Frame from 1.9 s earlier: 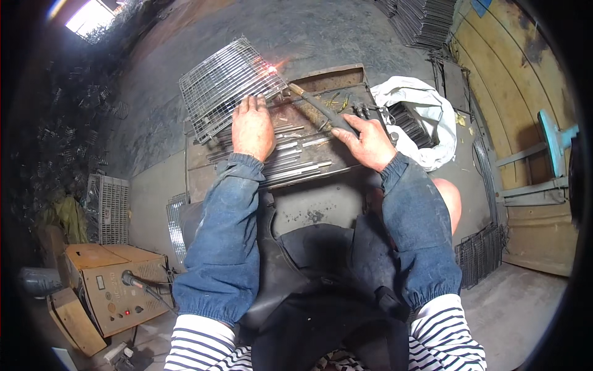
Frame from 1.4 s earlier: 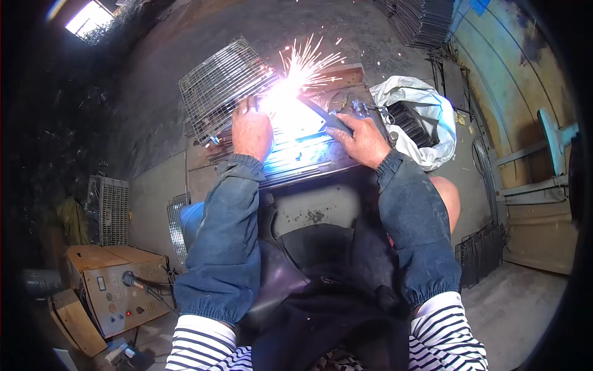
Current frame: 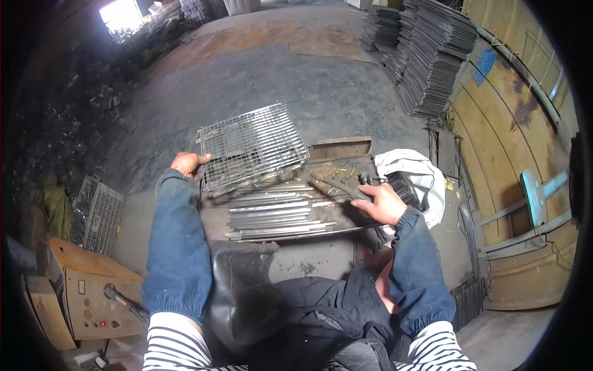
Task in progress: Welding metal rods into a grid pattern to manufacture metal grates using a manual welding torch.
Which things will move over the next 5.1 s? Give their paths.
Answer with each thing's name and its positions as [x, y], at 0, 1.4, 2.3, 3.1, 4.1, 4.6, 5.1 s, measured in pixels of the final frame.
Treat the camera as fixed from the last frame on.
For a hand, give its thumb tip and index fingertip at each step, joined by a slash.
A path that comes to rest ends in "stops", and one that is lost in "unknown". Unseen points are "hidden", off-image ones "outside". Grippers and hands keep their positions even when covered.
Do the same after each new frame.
wire mesh panel: [252, 147] [429, 212] [414, 336] hidden hidden hidden hidden
metal welding jig frame: [252, 165] [301, 190] [259, 150] [244, 156] [242, 154] [241, 155] [237, 164]
metal rod: hidden hidden hidden [247, 201] [269, 129] [247, 139] [247, 139]
left hand: [210, 156]/[209, 159] [357, 253]/[373, 251] [231, 172]/[205, 155] [216, 166]/[211, 172] [215, 170]/[214, 174] [216, 169]/[213, 174] [211, 185]/[208, 190]
right hand: [358, 201]/[361, 189] [402, 238]/[431, 206] [421, 343]/[437, 327] [293, 206]/[284, 200] [303, 130]/[304, 128] [295, 148]/[288, 143] [250, 201]/[240, 190]

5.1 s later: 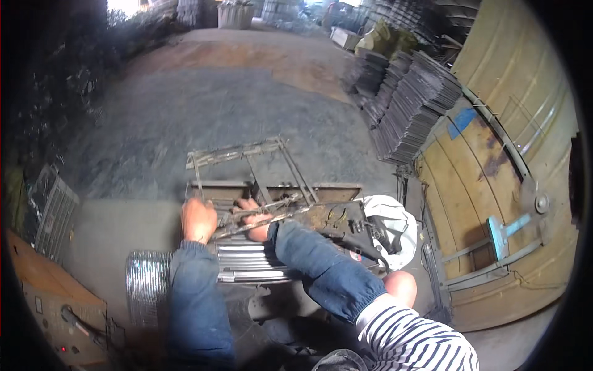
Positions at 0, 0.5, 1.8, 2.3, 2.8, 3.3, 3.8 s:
metal welding jig frame: [248, 185] [260, 177] [261, 174] [269, 173] [262, 172] stops
metal rod: hidden [255, 254] [292, 146] hidden hidden hidden hidden
left hand: [209, 202]/[203, 206] [221, 191]/[215, 194] [229, 191]/[221, 195] [254, 178]/[245, 182] unknown
right hand: [243, 224]/[233, 210] [285, 246]/[276, 243] [301, 168]/[295, 155] [319, 161]/[310, 146] [375, 214]/[374, 203] [377, 232]/[376, 222] [371, 234]/[368, 226]

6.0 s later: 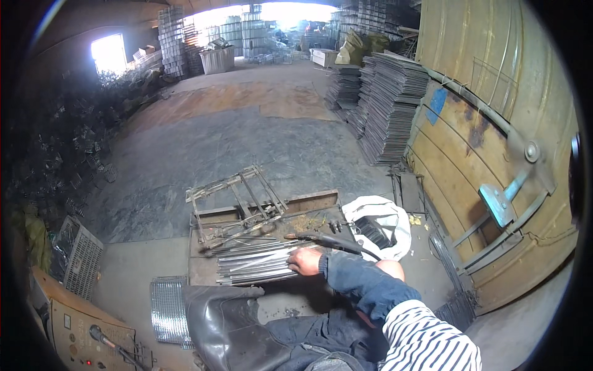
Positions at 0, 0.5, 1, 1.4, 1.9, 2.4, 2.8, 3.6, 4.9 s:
wire mesh panel: [172, 311] [172, 311] [172, 311] [172, 311] [172, 311] [172, 311] [172, 311] [172, 311] [149, 322]
metal welding jig frame: [235, 206] [235, 206] [235, 206] [232, 209] [226, 210] [223, 213] [231, 212] [220, 211] [226, 210]
metal rod: [262, 262] [260, 256] [269, 251] [229, 203] [216, 200] [215, 212] stops
metal rod: hidden hidden hidden hidden hidden hidden [249, 256] [206, 201] [193, 210]
right hand: [289, 268]/[286, 262] [296, 270]/[293, 265] [319, 258]/[314, 253] [282, 218]/[271, 204] [242, 214]/[243, 211] [247, 232]/[248, 226] [288, 261]/[275, 252] [226, 210]/[226, 207] [276, 236]/[272, 221]

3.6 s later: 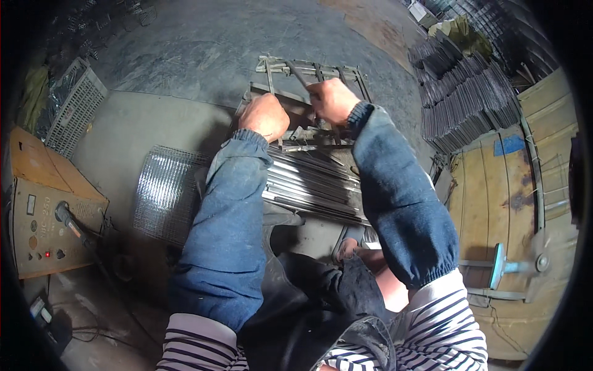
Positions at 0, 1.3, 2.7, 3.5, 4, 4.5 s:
welding torch: [391, 198] [391, 198] hidden hidden [394, 187] [398, 185]
wire mesh panel: [169, 193] [133, 200] [368, 108] [366, 115] [375, 126] [385, 137]
metal welding jig frame: [310, 100] [318, 103] [318, 103] [318, 103] [319, 118] [322, 118]
metal rod: [302, 80] [284, 82] hidden hidden hidden hidden
left hand: [280, 112]/[270, 116] [118, 231]/[111, 225] [270, 86]/[254, 79] [270, 99]/[259, 87] [345, 147]/[354, 125] [344, 139]/[352, 123]
right hand: [313, 102]/[312, 98] [374, 175]/[377, 154] [361, 146]/[376, 123] [370, 144]/[379, 124] [398, 208]/[398, 200] [394, 210]/[397, 196]

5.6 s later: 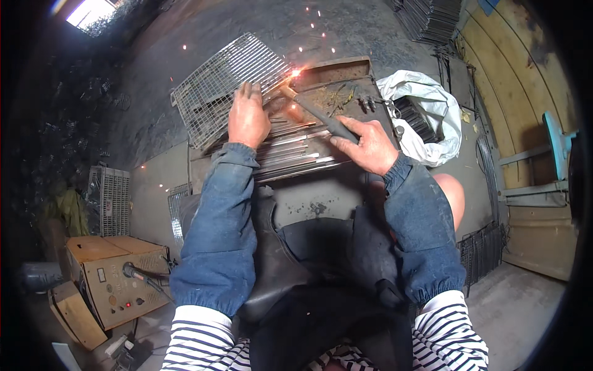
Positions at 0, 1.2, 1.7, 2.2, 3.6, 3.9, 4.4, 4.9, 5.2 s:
welding torch: [320, 114] [304, 116] [291, 126] [290, 132] [292, 134] [281, 139] [279, 147] [280, 142] [328, 102]
metal welding jig frame: [236, 101] [236, 98] [236, 96] [236, 99] [235, 93] [235, 95] [236, 93] [234, 94] [242, 89]
left hand: [259, 106]/[256, 83] [253, 112]/[243, 87] [233, 122]/[229, 103] [236, 124]/[232, 106] [238, 124]/[231, 105] [224, 140]/[217, 122] [226, 143]/[222, 126] [231, 143]/[221, 126] [266, 103]/[254, 90]
right hand: [336, 142]/[338, 119] [322, 143]/[323, 122] [309, 151]/[310, 130] [302, 154]/[302, 135] [304, 152]/[302, 136] [302, 161]/[300, 142] [292, 167]/[288, 147] [296, 162]/[296, 144] [348, 137]/[349, 114]

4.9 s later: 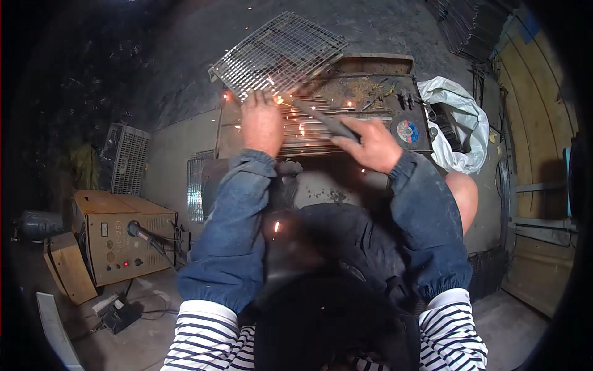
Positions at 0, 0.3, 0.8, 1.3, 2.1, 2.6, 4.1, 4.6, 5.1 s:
welding torch: [323, 119] [376, 90] [376, 89] [375, 89] [351, 95] [348, 96] [337, 104] stops
wire mesh panel: [278, 58] [290, 53] [296, 52] stops
metal welding jig frame: [281, 67] [292, 62] [299, 61] stops
left hand: [270, 112]/[263, 94] [317, 78]/[305, 65] [321, 83]/[319, 61] [324, 86]/[324, 65] [296, 80]/[295, 63] [298, 90]/[294, 79] [285, 91]/[278, 71] stops
right hand: [336, 140]/[338, 124] [390, 126]/[393, 106] [382, 112]/[389, 100] [379, 106]/[384, 96] [359, 120]/[365, 103] [358, 122]/[360, 106] [348, 126]/[354, 110] [348, 126]/[350, 112] [350, 125]/[355, 112]

